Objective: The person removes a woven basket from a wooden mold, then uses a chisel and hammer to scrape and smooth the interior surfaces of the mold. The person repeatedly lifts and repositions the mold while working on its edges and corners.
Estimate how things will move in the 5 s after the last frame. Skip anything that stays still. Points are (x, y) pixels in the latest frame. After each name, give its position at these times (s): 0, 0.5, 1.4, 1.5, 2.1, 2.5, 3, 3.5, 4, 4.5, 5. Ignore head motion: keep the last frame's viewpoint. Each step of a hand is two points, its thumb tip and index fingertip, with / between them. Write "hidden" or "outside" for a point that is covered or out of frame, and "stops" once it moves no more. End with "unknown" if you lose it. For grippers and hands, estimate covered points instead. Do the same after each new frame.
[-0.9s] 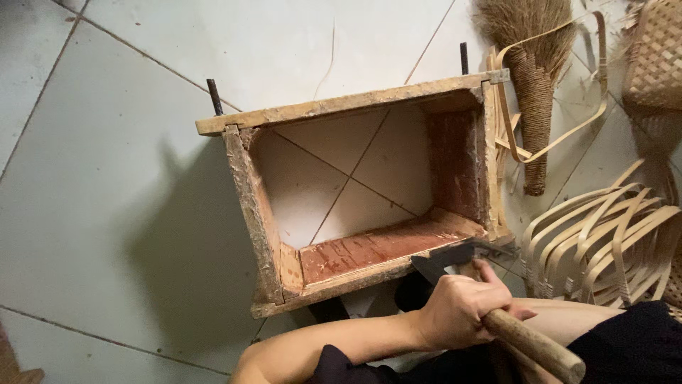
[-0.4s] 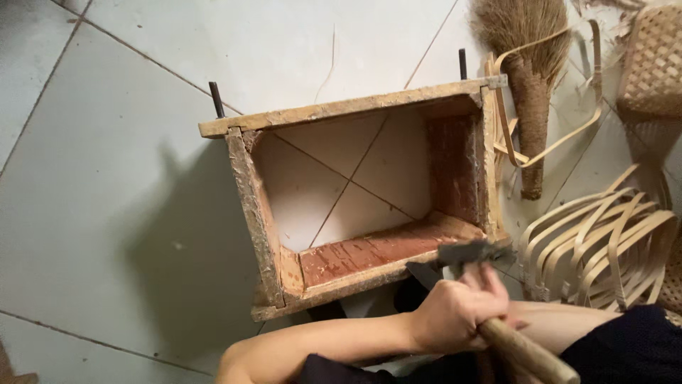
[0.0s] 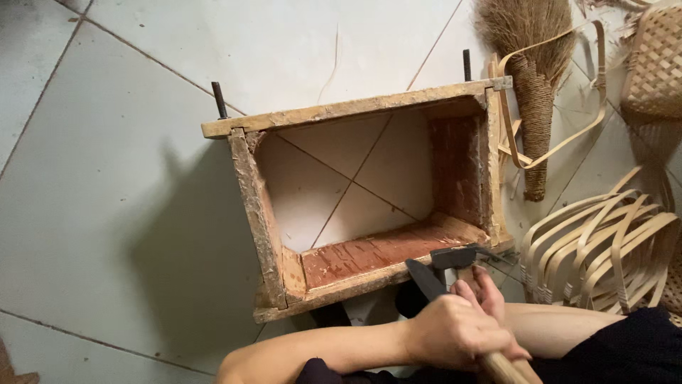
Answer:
claw hammer: (460, 263) (450, 266) (448, 267) (440, 272) (432, 271) (435, 261) (429, 260) (420, 266) (413, 265) (423, 261) (446, 264)
wooden-handled chisel blade: (474, 336) (464, 331) (462, 335) (462, 334) (447, 331) (443, 332) (445, 335) (443, 333) (441, 331) (451, 342) hidden
left hand: (503, 357)/(489, 347) (504, 335)/(474, 329) (500, 337)/(465, 334) (498, 335)/(466, 331) (482, 329)/(463, 325) (477, 327)/(454, 328) (476, 329)/(454, 326) (473, 325)/(445, 328) (470, 326)/(449, 326) (480, 371)/(480, 366) (387, 284)/(400, 260)
right hand: (465, 289)/(475, 267) (470, 282)/(461, 275) (470, 291)/(458, 277) (499, 295)/(471, 279) (474, 279)/(438, 276) (472, 274)/(434, 273) (472, 271)/(432, 271) (466, 272)/(428, 268) (442, 272)/(420, 265) (433, 291)/(424, 265) (606, 313)/(610, 298)

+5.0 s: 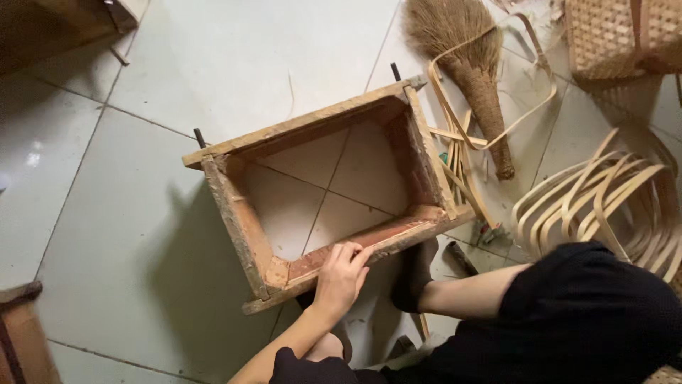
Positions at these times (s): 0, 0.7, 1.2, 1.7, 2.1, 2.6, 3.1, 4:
claw hammer: (441, 254) (475, 258) (514, 241) (563, 219) (575, 151) (444, 231) (445, 245) (444, 240)
wooden-handled chisel blade: hidden hidden hidden hidden (604, 243) (448, 300) (449, 298) (445, 294)
left hand: (367, 271)/(372, 245) (354, 280)/(352, 260) (362, 289)/(370, 263) (365, 241)/(371, 229) (520, 319)/(555, 309) (480, 319)/(457, 308) (470, 310)/(459, 298) (468, 297)/(447, 290)
right hand: (615, 274)/(618, 258) (469, 269)/(480, 259) (468, 271)/(473, 263) (541, 240)/(546, 227) (521, 213)/(515, 190) (442, 246)/(445, 240) (468, 271)/(471, 249) (495, 274)/(472, 250)

